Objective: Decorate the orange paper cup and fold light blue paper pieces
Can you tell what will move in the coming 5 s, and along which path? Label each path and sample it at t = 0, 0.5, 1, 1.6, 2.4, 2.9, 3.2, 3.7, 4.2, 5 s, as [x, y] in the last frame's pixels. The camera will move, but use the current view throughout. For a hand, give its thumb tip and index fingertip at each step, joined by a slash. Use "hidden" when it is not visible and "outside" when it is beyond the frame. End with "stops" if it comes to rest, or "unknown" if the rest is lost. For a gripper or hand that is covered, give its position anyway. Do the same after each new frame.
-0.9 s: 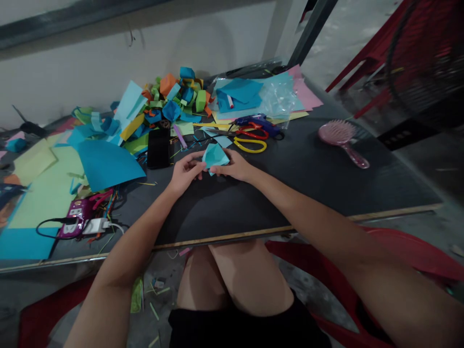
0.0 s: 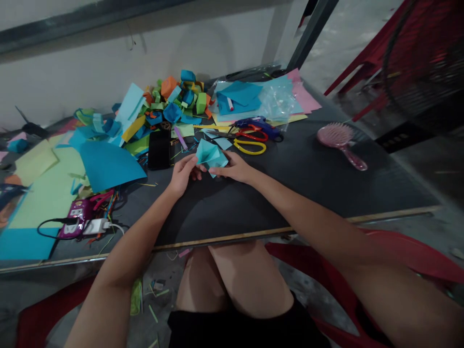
light blue paper square: [211, 157] [211, 157] [211, 156] [210, 157] [208, 155] [208, 147] [211, 152] [211, 149] [212, 148] [214, 147]
left hand: [198, 157]/[204, 163] [196, 156]/[203, 162] [196, 156]/[201, 165] [196, 156]/[202, 165] [192, 154]/[195, 168] [181, 153]/[179, 145] [188, 157]/[187, 146] [200, 162]/[198, 159] [189, 159]/[189, 160] [196, 158]/[191, 149]
right hand: [208, 172]/[206, 162] [208, 172]/[206, 162] [208, 171]/[206, 163] [208, 171]/[206, 163] [208, 167]/[207, 155] [214, 157]/[222, 161] [213, 157]/[233, 161] [213, 156]/[227, 160] [236, 131]/[236, 149] [236, 130]/[239, 150]

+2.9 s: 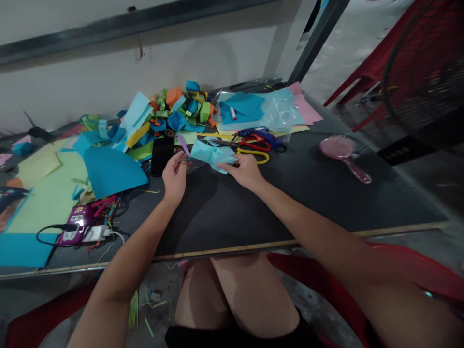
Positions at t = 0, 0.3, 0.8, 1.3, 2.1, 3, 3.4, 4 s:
light blue paper square: [212, 156] [216, 160] [216, 158] [217, 157] [218, 155] [211, 163] [213, 165] [205, 161]
left hand: [185, 161]/[183, 153] [192, 165]/[192, 154] [204, 170]/[202, 167] [193, 167]/[193, 167] [200, 166]/[195, 157] [198, 165]/[195, 162] [196, 164]/[195, 167] [189, 158]/[188, 161]
right hand: [218, 165]/[226, 169] [217, 166]/[237, 170] [217, 165]/[231, 169] [241, 141]/[240, 158] [241, 140]/[243, 159] [229, 149]/[235, 166] [230, 151]/[233, 147] [226, 173]/[209, 171]

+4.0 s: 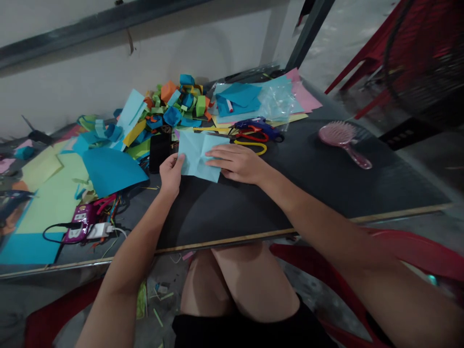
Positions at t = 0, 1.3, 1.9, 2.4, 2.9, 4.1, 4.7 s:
light blue paper square: [202, 156] [207, 168] stops
left hand: [185, 154]/[184, 156] [202, 176]/[202, 166] [202, 173]/[202, 164] [202, 173]/[202, 164] [202, 173]/[202, 163] [208, 182]/[202, 164] [207, 183]/[202, 162]
right hand: [223, 166]/[205, 165] [214, 175]/[213, 174] [215, 177]/[218, 181] [212, 173]/[214, 173] [212, 172]/[213, 172] [212, 172]/[213, 172] [208, 179]/[211, 169]

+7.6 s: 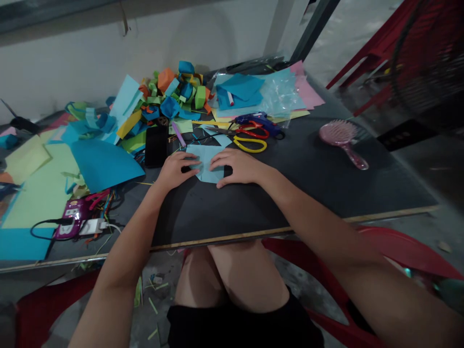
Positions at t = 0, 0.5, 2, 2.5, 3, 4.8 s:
light blue paper square: [205, 162] [205, 160] [204, 159] [207, 161] [195, 170] [188, 192]
left hand: [199, 170]/[201, 164] [206, 185]/[206, 166] [197, 167]/[204, 167] [204, 164]/[202, 164] [198, 160]/[194, 165] [201, 171]/[199, 173]
right hand: [216, 187]/[208, 172] [213, 177]/[210, 174] [209, 162]/[210, 163] [211, 155]/[212, 160] [240, 148]/[244, 150] [247, 145]/[246, 139]

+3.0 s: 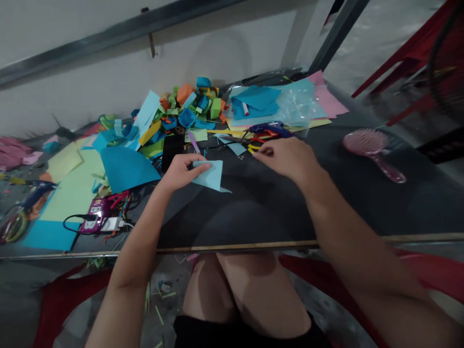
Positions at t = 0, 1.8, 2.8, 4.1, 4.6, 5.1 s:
light blue paper square: [210, 175] [202, 197] [193, 184] [191, 188] stops
scissors with red and yellow handles: [253, 146] [252, 143] hidden [240, 169] stops
left hand: [213, 166]/[209, 170] [215, 177]/[213, 179] [200, 162]/[199, 163] [201, 168]/[199, 167] stops
right hand: [256, 156]/[259, 158] [263, 153]/[262, 147] unknown

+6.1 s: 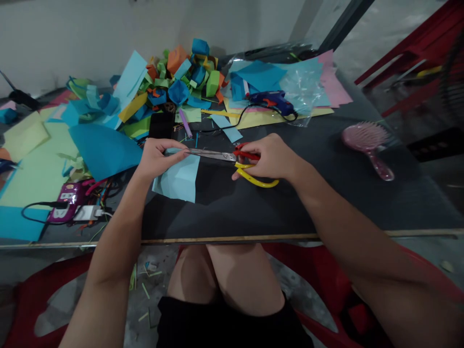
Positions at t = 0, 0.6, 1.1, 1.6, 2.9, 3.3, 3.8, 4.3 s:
light blue paper square: [178, 176] [178, 177] [176, 179] [176, 179] [195, 146] [217, 162] [202, 154] [213, 154]
scissors with red and yellow handles: [234, 158] [234, 158] [234, 160] [234, 160] [256, 126] [258, 132] [264, 132] [264, 132]
left hand: [189, 153]/[186, 152] [189, 154]/[187, 152] [191, 158]/[186, 156] [190, 157]/[186, 155] [199, 162]/[204, 159] [220, 186]/[229, 179] [210, 169]/[219, 142] [205, 158]/[203, 149]
right hand: [230, 176]/[245, 167] [232, 177]/[242, 166] [231, 181]/[241, 167] [231, 178]/[241, 167] [254, 139]/[264, 135] [259, 143]/[264, 135] [243, 150]/[235, 122] [226, 167]/[220, 172]

